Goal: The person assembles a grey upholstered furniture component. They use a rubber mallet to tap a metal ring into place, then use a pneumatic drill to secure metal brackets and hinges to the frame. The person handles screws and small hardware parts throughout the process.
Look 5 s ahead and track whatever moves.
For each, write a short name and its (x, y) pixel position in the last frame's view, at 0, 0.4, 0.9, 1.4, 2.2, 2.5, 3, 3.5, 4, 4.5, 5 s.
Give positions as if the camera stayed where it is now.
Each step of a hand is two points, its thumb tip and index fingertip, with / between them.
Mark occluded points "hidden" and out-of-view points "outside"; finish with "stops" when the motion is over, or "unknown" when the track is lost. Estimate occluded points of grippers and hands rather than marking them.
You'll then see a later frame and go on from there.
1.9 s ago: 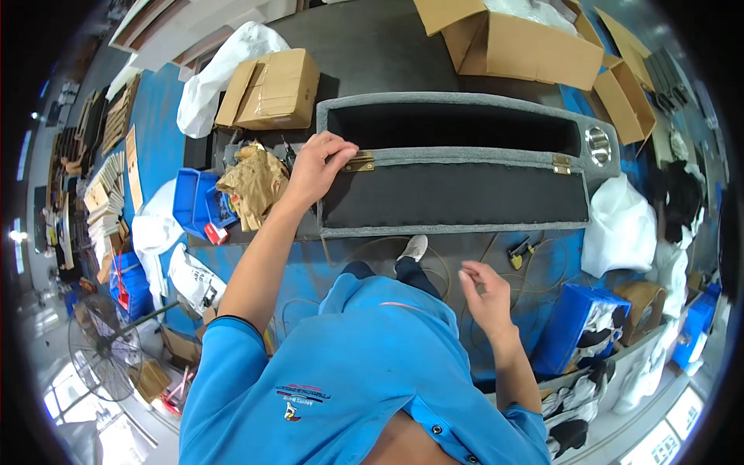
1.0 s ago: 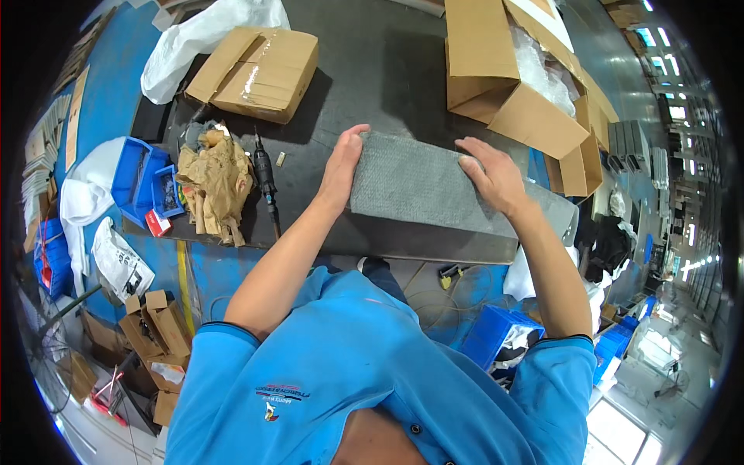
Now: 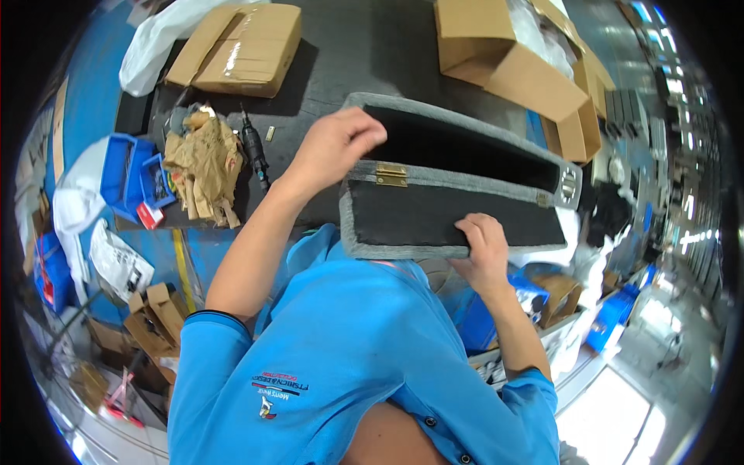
grey upholstered armrest with hinged lid: (459, 184) (436, 180) (432, 166) (437, 176) (453, 159) (439, 169) (462, 172) (442, 172) (451, 165) (436, 149) (426, 140)
left hand: (376, 138)/(376, 134) (379, 169)/(378, 163) (526, 193)/(527, 188) (522, 195)/(522, 188) (539, 146)/(512, 124) (519, 137)/(487, 134) (539, 194)/(523, 186) (527, 194)/(525, 185) (560, 134)/(552, 121) (483, 200)/(477, 192) (442, 205)/(434, 198)
right hand: (453, 253)/(460, 223) (486, 256)/(507, 223) (522, 250)/(536, 227) (526, 252)/(539, 229) (556, 153)/(545, 139) (537, 142)/(522, 146) (552, 217)/(558, 196) (524, 256)/(531, 231) (567, 224)/(573, 204) (564, 189)/(567, 174) (500, 147)/(503, 115)

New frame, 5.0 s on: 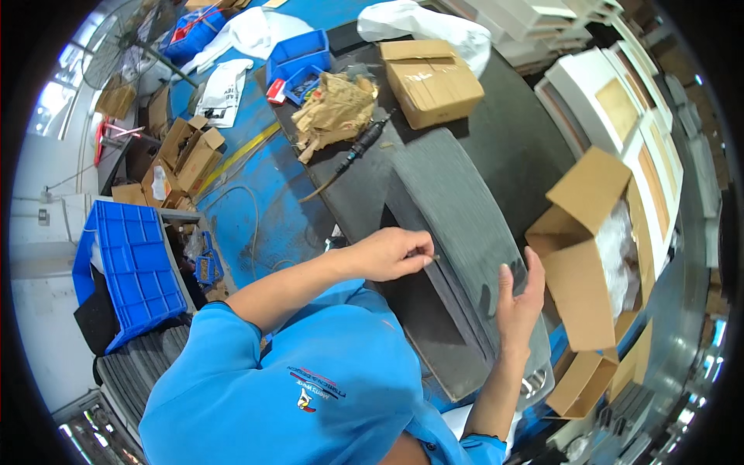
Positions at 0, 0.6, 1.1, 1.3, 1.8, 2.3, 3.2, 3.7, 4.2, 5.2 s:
grey upholstered armrest with hinged lid: (465, 250) (469, 261) (478, 279) stops
clear plastic bag of hardware: (524, 350) (524, 350) (524, 350) (524, 350) (524, 350) (524, 350) (519, 439) outside outside (226, 443)
left hand: (424, 262)/(424, 255) (304, 116)/(308, 118) (331, 175)/(326, 179) (332, 223)/(331, 221) (485, 327)/(497, 321) (525, 351)/(547, 324) (527, 348)/(548, 337) (462, 457)/(452, 460) outside (249, 452)/(232, 438)
right hand: (505, 268)/(529, 251) (517, 245)/(520, 254) (412, 259)/(422, 258) (379, 320)/(384, 319) (413, 355)/(412, 354) (496, 354)/(503, 368) (511, 445)/(513, 438) outside (340, 460)/outside (220, 417)/(207, 439)

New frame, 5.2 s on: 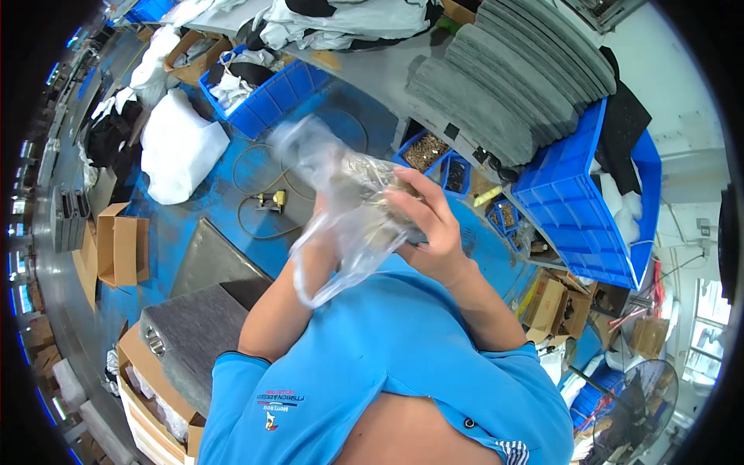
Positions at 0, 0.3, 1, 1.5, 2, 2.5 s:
clear plastic bag of hardware: (355, 209) (368, 246) (383, 267) (472, 201) (486, 179) (525, 153)
left hand: (330, 164)/(367, 164) (333, 189)/(380, 182) (323, 215)/(375, 204) (430, 190)/(440, 191) (465, 174)/(465, 179) (498, 143)/(501, 151)
right hand: (384, 233)/(393, 188) (393, 253)/(427, 205) (410, 266)/(448, 220) (472, 239)/(496, 184) (491, 198)/(494, 173) (524, 170)/(524, 167)

